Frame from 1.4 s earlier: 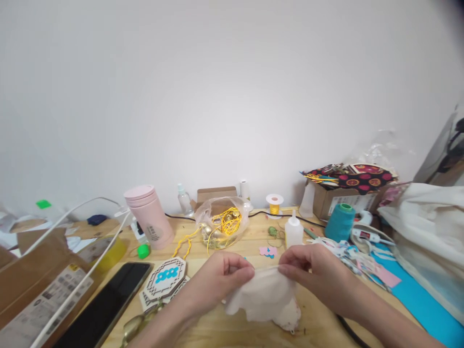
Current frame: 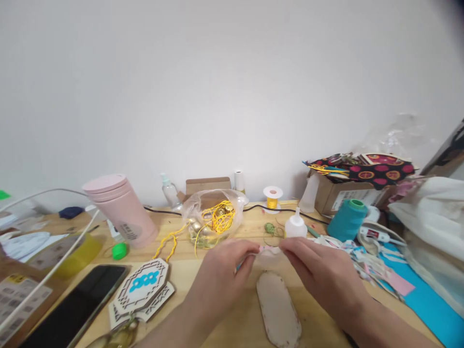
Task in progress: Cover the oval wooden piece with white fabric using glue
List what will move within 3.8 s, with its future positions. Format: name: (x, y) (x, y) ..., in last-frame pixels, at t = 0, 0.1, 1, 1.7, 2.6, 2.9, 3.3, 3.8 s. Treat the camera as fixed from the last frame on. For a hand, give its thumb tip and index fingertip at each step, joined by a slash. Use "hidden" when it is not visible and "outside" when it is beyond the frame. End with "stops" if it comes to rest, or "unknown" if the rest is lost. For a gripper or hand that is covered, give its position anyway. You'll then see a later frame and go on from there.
white fabric piece: (268, 252) (265, 248) (276, 298) (279, 309) stops
left hand: (251, 256)/(263, 252) (250, 246)/(258, 243) (258, 327)/(271, 332) (262, 342)/outside outside/(263, 347) outside/(287, 333) (267, 347)/(288, 330) outside/(272, 308)
right hand: (289, 250)/(280, 249) (284, 245)/(276, 244) (310, 317)/(295, 318) (318, 337)/(305, 342) outside/(304, 338) outside outside/(301, 344) (308, 345)/outside

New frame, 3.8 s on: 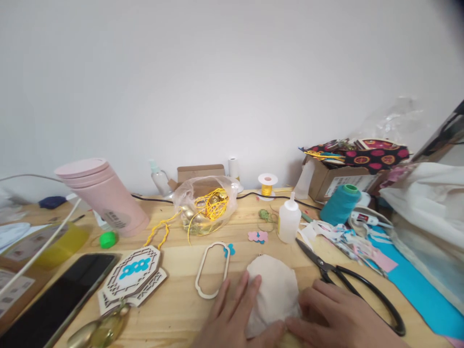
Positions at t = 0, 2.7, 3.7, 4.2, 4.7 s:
left hand: (257, 327)/(264, 290) (269, 321)/(272, 303) (272, 323)/(265, 257) (275, 320)/(257, 249) (277, 326)/(262, 259)
right hand: (297, 321)/(291, 325) (279, 317)/(261, 267) unknown

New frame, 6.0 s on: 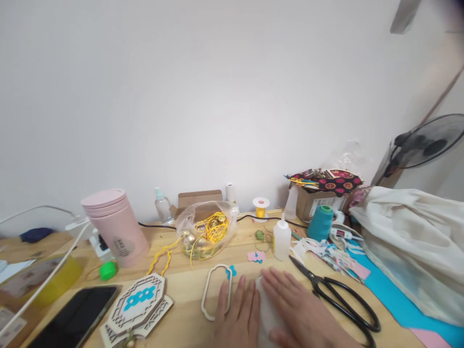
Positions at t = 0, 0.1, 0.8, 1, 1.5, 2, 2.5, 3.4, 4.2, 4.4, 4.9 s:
white fabric piece: (268, 311) (270, 314) (271, 310) (271, 311) (273, 309) (272, 306) (271, 308) (259, 312) (242, 313) (240, 320) (243, 321)
left hand: (257, 321)/(265, 291) (261, 328)/(265, 291) outside/(261, 278) outside/(262, 282) outside/(265, 286) (248, 341)/(263, 287) outside/(267, 284) (262, 310)/(247, 258) (230, 267)/(216, 240) (225, 259)/(212, 239) (227, 260)/(219, 239)
right hand: (271, 334)/(262, 286) outside/(260, 295) outside/(254, 326) outside outside/(275, 323) outside/(267, 336) outside/(270, 334) (257, 286)/(249, 264) (239, 303)/(238, 266) (237, 313)/(236, 267) (237, 317)/(235, 266)

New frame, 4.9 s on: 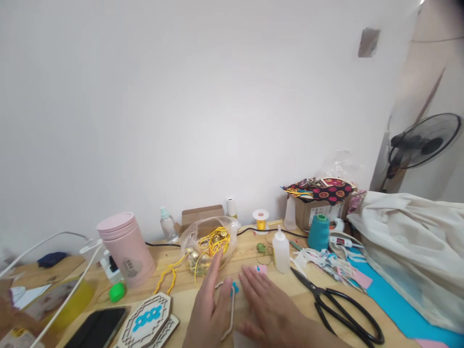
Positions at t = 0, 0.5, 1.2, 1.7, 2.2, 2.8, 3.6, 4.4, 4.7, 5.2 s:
white fabric piece: (244, 336) (253, 340) (269, 325) (270, 324) (268, 312) (263, 313) (266, 310) (255, 295) (254, 293) (255, 288)
left hand: (227, 274)/(220, 254) (229, 278)/(228, 256) (243, 292)/(241, 272) (269, 336)/(264, 285) (259, 324)/(251, 272) (255, 287)/(254, 297) (261, 272)/(264, 270) (244, 263)/(251, 261) stops
right hand: (240, 333)/(237, 282) (244, 327)/(236, 280) (261, 276)/(253, 266) (271, 283)/(258, 271) (272, 297)/(260, 262) (259, 282)/(258, 260) (264, 276)/(263, 262) (259, 297)/(253, 268) (255, 313)/(251, 281) (254, 319)/(251, 273)

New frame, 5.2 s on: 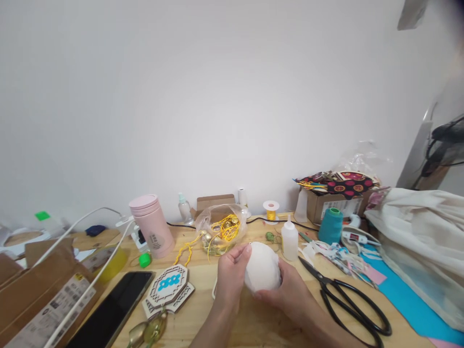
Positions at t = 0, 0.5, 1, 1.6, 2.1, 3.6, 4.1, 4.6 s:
white fabric piece: (262, 268) (264, 266) (273, 274) (274, 275) (280, 293) (267, 257) (267, 248) (266, 246)
left hand: (252, 245)/(256, 244) (254, 247)/(260, 245) (268, 261)/(270, 249) (263, 254)/(270, 255) (277, 267)/(281, 274) (269, 266)/(266, 250) (269, 266)/(261, 252) unknown
right hand: (259, 294)/(259, 256) (266, 263)/(260, 257) (273, 253)/(269, 259) (274, 254)/(271, 265) (271, 258)/(274, 269) (271, 255)/(271, 264) stops

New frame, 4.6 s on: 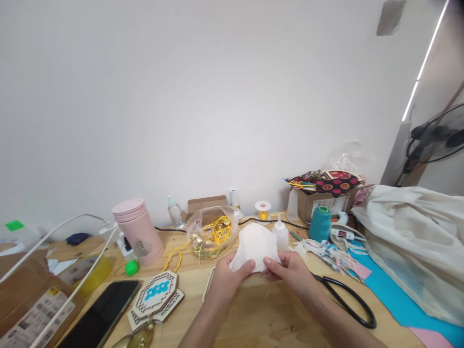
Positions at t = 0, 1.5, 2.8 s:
white fabric piece: (256, 247) (260, 257) (253, 261)
right hand: (262, 256)/(261, 267) (266, 250)/(269, 270) (255, 279)/(247, 261)

